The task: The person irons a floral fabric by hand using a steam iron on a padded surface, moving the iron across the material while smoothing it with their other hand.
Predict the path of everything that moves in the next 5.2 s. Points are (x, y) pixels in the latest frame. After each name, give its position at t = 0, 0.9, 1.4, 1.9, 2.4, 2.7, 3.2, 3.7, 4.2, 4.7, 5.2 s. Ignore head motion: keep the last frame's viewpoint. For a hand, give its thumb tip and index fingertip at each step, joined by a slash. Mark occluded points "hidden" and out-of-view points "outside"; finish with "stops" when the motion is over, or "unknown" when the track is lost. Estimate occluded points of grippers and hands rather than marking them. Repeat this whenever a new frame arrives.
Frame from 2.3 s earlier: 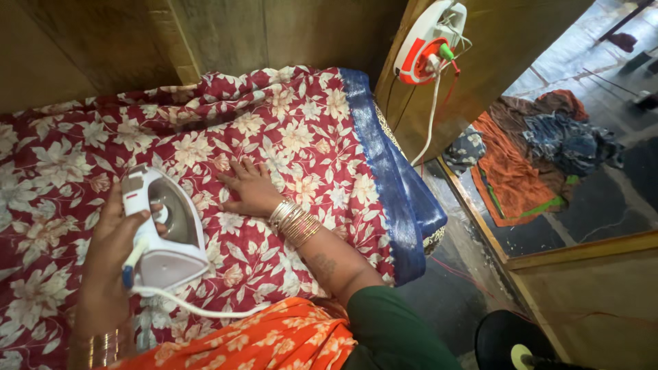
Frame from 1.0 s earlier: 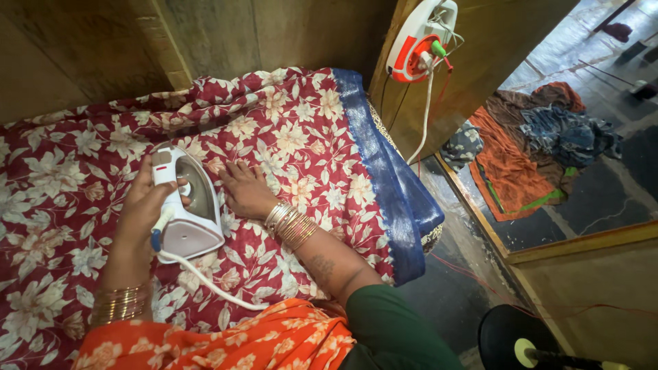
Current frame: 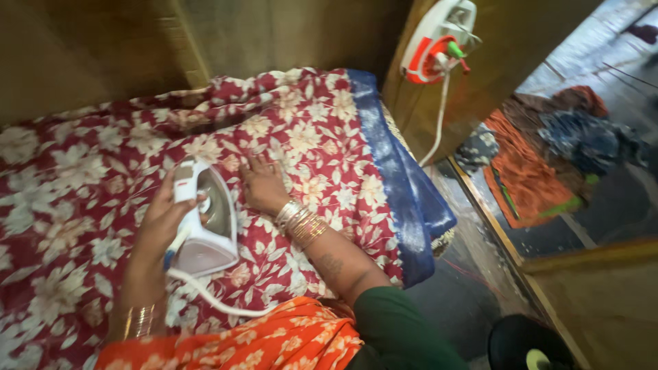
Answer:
white steam iron: (204, 218) (214, 221) (219, 195) (245, 208) (245, 181) (253, 198) (260, 175) (257, 192) (260, 190) (290, 200) (299, 186)
left hand: (195, 200)/(190, 165) (212, 203)/(194, 167) (220, 176)/(198, 143) (245, 191)/(230, 155) (247, 162)/(228, 130) (255, 182)/(240, 149) (262, 154)/(253, 131) (260, 207)/(241, 169) outside outside outside
right hand: (244, 184)/(243, 163) (252, 178)/(248, 161) (265, 172)/(265, 152) (280, 165)/(278, 144) (282, 162)/(280, 148) (283, 158)/(280, 142) (290, 144)/(288, 130) (264, 148)/(260, 134) (250, 170)/(256, 142) (288, 182)/(286, 157) (298, 165)/(298, 141)

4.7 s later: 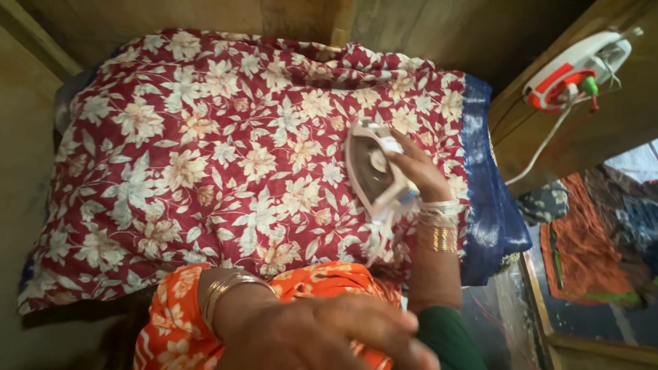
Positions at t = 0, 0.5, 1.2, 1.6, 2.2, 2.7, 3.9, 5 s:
white steam iron: (380, 170) (388, 162) (392, 180) (381, 160) (371, 158) (353, 151) (331, 158) (299, 157)
left hand: outside outside (331, 355)/(347, 346) (278, 170)/(262, 144) (274, 170)/(261, 145) (275, 170)/(261, 144) (261, 151)/(253, 132) (203, 131)/(206, 120)
right hand: (389, 152)/(390, 130) (399, 141)/(403, 120) (401, 164)/(405, 141) (388, 138)/(394, 119) (379, 144)/(382, 121) (360, 141)/(357, 114) (336, 150)/(323, 119) (300, 151)/(291, 120)

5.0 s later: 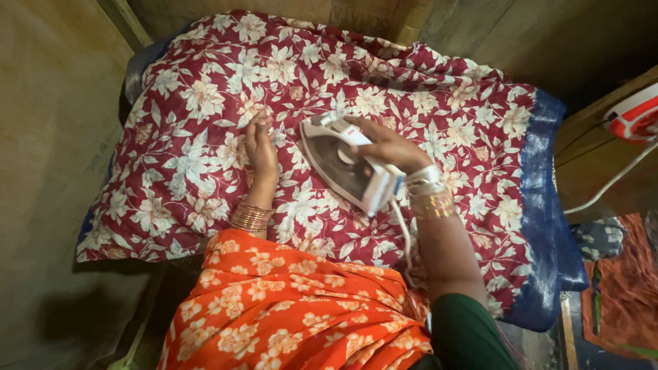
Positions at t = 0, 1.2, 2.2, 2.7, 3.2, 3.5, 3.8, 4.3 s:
white steam iron: (350, 161) (328, 183) (313, 155) (331, 175) (331, 177) (302, 166) (317, 179) (329, 182)
left hand: (259, 121)/(264, 111) (219, 130)/(234, 120) (269, 148)/(262, 131) (268, 148)/(264, 129) (265, 137)/(263, 123) (250, 125)/(253, 115) (249, 123)/(254, 112) (246, 113)/(251, 107)
right hand: (354, 155)/(348, 123) (324, 183)/(313, 141) (305, 141)/(305, 110) (332, 174)/(322, 140) (326, 177)/(315, 137) (295, 161)/(287, 124) (315, 181)/(298, 140) (330, 175)/(316, 141)

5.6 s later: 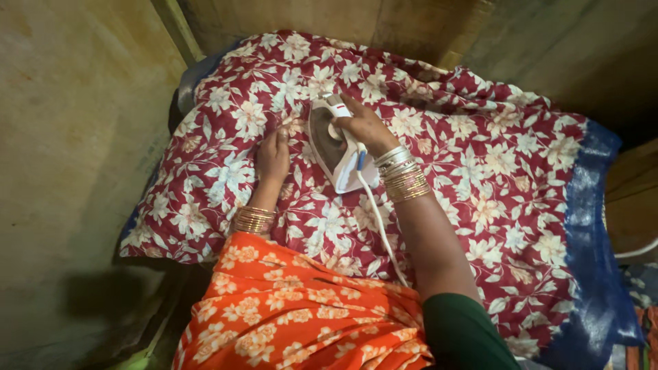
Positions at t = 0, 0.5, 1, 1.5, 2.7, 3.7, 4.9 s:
white steam iron: (339, 142) (405, 195) (498, 203) (541, 204) (600, 209) (602, 226) (493, 229)
maroon floral fabric with blue border: (355, 177) (355, 177) (355, 177) (357, 183) (347, 162) (358, 166) (350, 154)
left hand: (282, 130)/(287, 126) (300, 135)/(288, 123) (381, 176)/(385, 129) (381, 152)/(381, 148) (503, 183)/(523, 135) (375, 144)/(361, 110) (380, 181)/(387, 147)
right hand: (334, 121)/(342, 93) (404, 183)/(406, 148) (506, 203)/(527, 172) (557, 207)/(588, 179) (613, 232)/outside (622, 250)/outside (505, 218)/(519, 189)

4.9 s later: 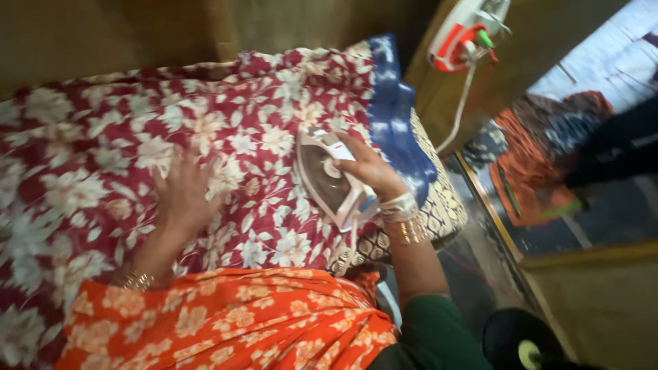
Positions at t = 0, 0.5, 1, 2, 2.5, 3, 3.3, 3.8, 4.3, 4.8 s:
white steam iron: (336, 177) (312, 148) (348, 181) (325, 189) (283, 155) (297, 182) (296, 186) (245, 162) (286, 189) (247, 163)
maroon floral fabric with blue border: (185, 180) (189, 183) (195, 194) stops
left hand: (227, 190)/(212, 155) (199, 188)/(173, 161) (199, 185)/(174, 158) (192, 181)/(168, 160) (257, 208)/(238, 175) (213, 186)/(192, 164) (191, 181)/(163, 161) (187, 180)/(158, 161) (206, 178)/(184, 158) (216, 195)/(191, 165)
right hand: (337, 163)/(337, 134) (309, 130)/(316, 104) (349, 169)/(349, 141) (326, 178)/(316, 146) (277, 143)/(271, 116) (289, 169)/(284, 138) (293, 177)/(281, 146) (229, 143)/(222, 109) (284, 177)/(275, 149) (239, 148)/(239, 121)

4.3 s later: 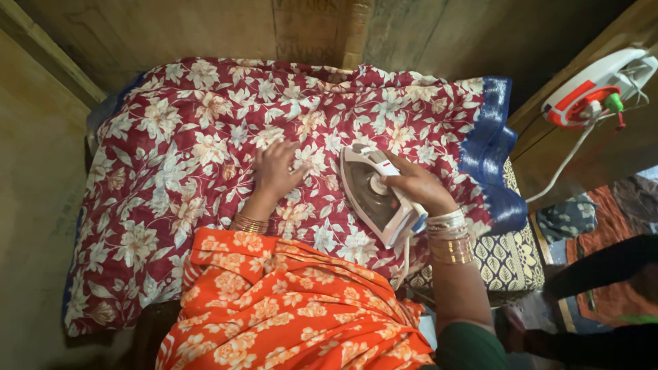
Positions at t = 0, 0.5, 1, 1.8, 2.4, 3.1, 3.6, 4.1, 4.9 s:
white steam iron: (380, 193) (351, 159) (358, 188) (340, 189) (305, 160) (310, 192) (270, 172) (304, 198) (302, 162)
left hand: (310, 162)/(296, 140) (311, 180)/(299, 148) (308, 174)/(294, 146) (289, 159)/(286, 141) (272, 145)/(267, 128) (250, 190)/(238, 167) (224, 168)/(218, 154) (235, 177)/(232, 165) (251, 187)/(239, 164)
right hand: (384, 181)/(380, 154) (351, 144)/(355, 122) (358, 177)/(354, 148) (341, 172)/(339, 143) (295, 137)/(299, 113) (307, 179)/(299, 152) (257, 156)/(256, 129) (298, 185)/(292, 154) (294, 140)/(298, 116)

